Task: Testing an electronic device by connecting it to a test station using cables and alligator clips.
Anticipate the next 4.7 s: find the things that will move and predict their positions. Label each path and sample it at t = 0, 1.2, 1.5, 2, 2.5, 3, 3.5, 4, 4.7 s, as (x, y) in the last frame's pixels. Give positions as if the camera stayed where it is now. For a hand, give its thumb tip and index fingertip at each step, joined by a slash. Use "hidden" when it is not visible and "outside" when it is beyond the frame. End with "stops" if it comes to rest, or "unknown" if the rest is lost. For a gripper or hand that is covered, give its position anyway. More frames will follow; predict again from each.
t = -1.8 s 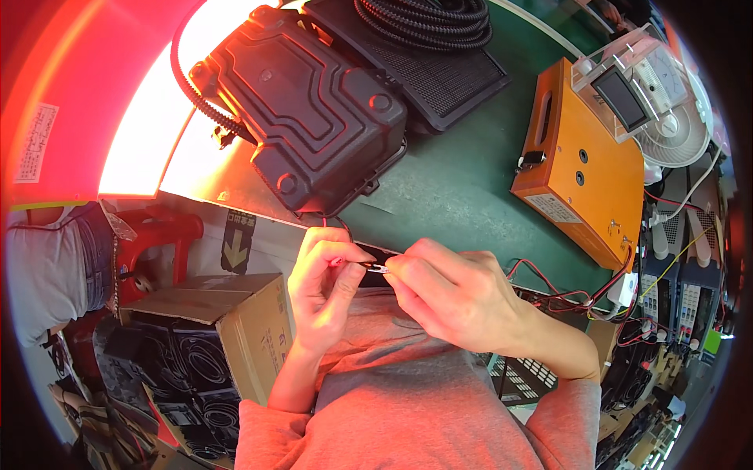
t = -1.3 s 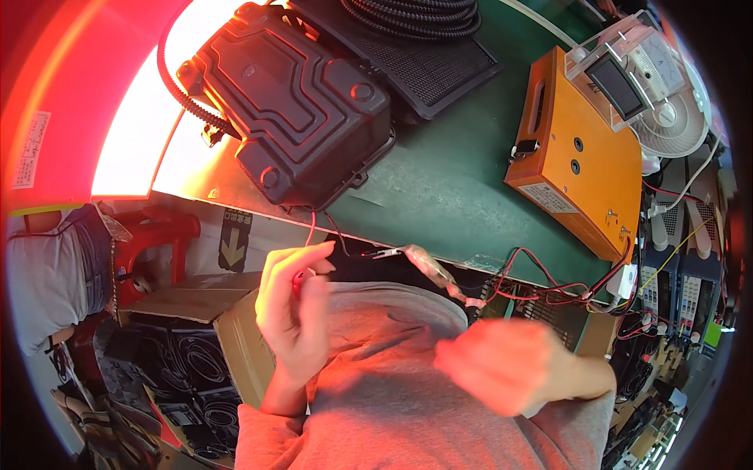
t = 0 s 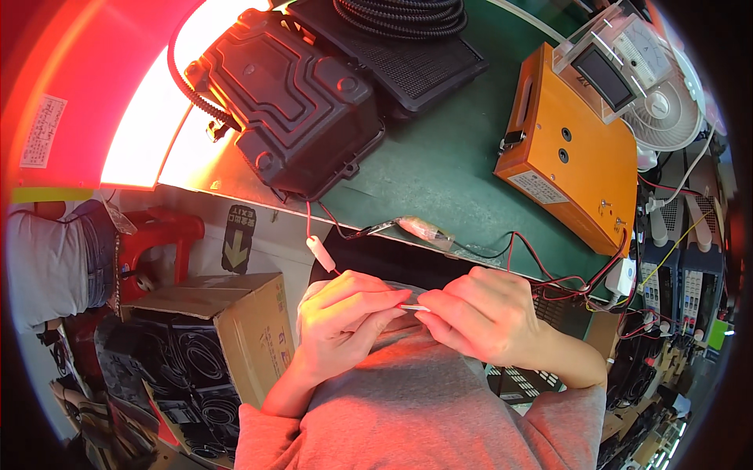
black device with solar panel: (300, 94) (300, 94) (300, 94) (327, 96) (374, 109) (411, 100) (414, 89) (418, 101) (427, 110)
alligator clip with red lead: (414, 307) (420, 298) (442, 292) stops
left hand: (398, 308)/(402, 292) (401, 304)/(409, 279) (204, 206)/(168, 151) (233, 104)/(315, 42) (367, 229)/(418, 82) (399, 196)/(470, 85) (408, 195)/(476, 92) (398, 214)/(501, 93) (378, 209)/(482, 88)
right hand: (424, 312)/(434, 300) (442, 311)/(444, 290) (479, 379)/(485, 369) (462, 297)/(458, 293) (438, 365)/(407, 335) (425, 258)/(418, 228) (413, 261)/(413, 235) (596, 203)/(609, 180) (407, 272)/(422, 242)

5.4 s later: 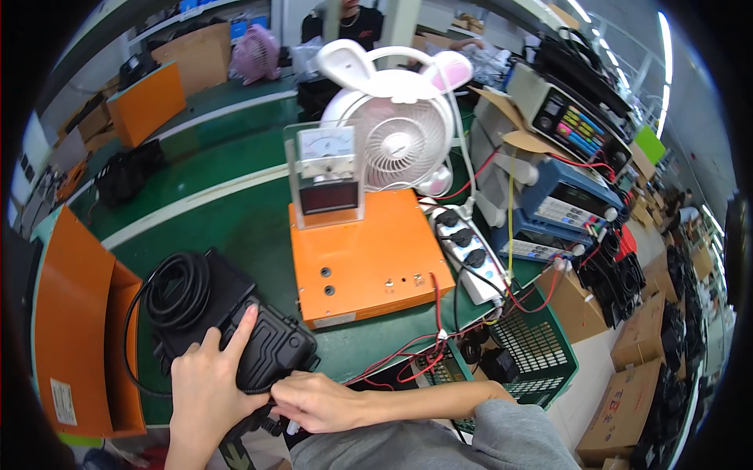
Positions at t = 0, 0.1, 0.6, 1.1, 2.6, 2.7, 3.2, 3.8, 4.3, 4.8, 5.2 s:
black device with solar panel: (245, 323) (239, 328) (236, 338) (227, 337) (218, 325) (217, 327) (187, 356) stops
coiled black corrugated cable: (178, 290) (178, 290) (177, 290) (306, 170) (329, 319) stops
left hand: (263, 394)/(254, 308) (265, 392)/(255, 306) (290, 410)/(284, 390) (251, 393)/(221, 364) (265, 375)/(237, 328) (266, 378)/(237, 332) outside unknown
right hand: (279, 416)/(293, 406) (290, 437)/(302, 421) (191, 327)/(172, 281) (308, 96)/(298, 122) (434, 314)/(385, 288) (413, 277)/(401, 241) (429, 260)/(417, 244) (422, 300)/(415, 259) (421, 304)/(417, 260) (411, 304)/(398, 259) (408, 303)/(397, 253)

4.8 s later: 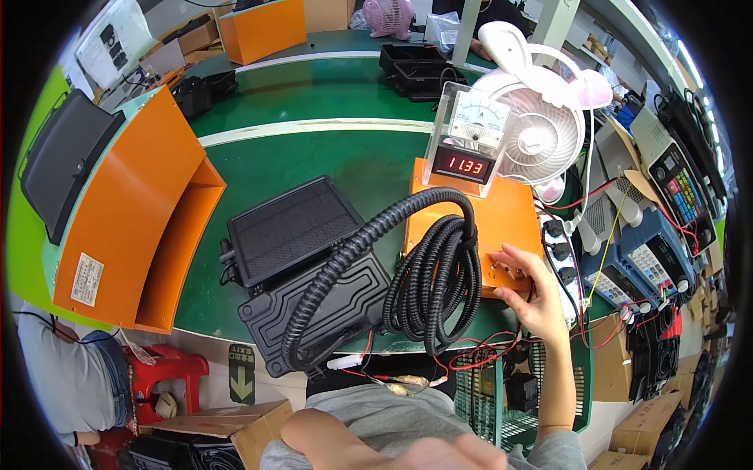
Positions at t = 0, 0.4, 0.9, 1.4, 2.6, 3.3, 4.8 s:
black device with solar panel: (306, 273) (306, 273) (306, 273) (301, 272) (291, 284) (210, 276) (213, 256)
coiled black corrugated cable: (433, 280) (433, 280) (433, 280) (433, 280) (440, 273) (335, 220) (335, 211)
right hand: (496, 294)/(502, 246) (494, 292)/(503, 241) (497, 293)/(502, 254) (517, 262)/(518, 212) (444, 247)/(447, 221) (339, 191)/(329, 164) (340, 200)/(336, 165)

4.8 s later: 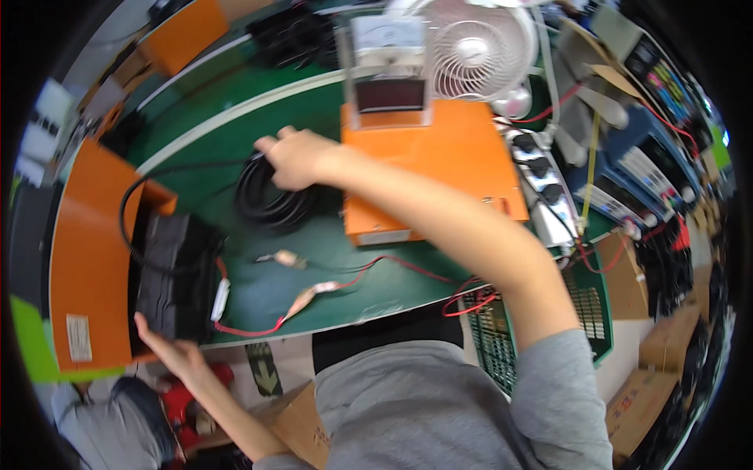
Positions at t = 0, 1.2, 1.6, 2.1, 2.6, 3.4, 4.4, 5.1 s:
black device with solar panel: (179, 276) (211, 300) (238, 297) stops
black device with coiled cable: (294, 38) (294, 38) (294, 38) (294, 38) (294, 38) (294, 38) (250, 59) (243, 61)
left hand: (135, 314)/(143, 299) (186, 346)/(200, 322) (180, 373)/(186, 371) (160, 342)/(158, 342) (160, 361)/(160, 355) (167, 382)/(165, 360) (185, 375)/(186, 372) (248, 371)/(217, 353)
right hand: (278, 178)/(266, 144) (426, 230)/(391, 193) (306, 265)/(268, 236) (279, 264)/(259, 234) (250, 180)/(230, 149) (284, 93)/(279, 54) (271, 94)/(264, 76) (250, 86)/(251, 52)

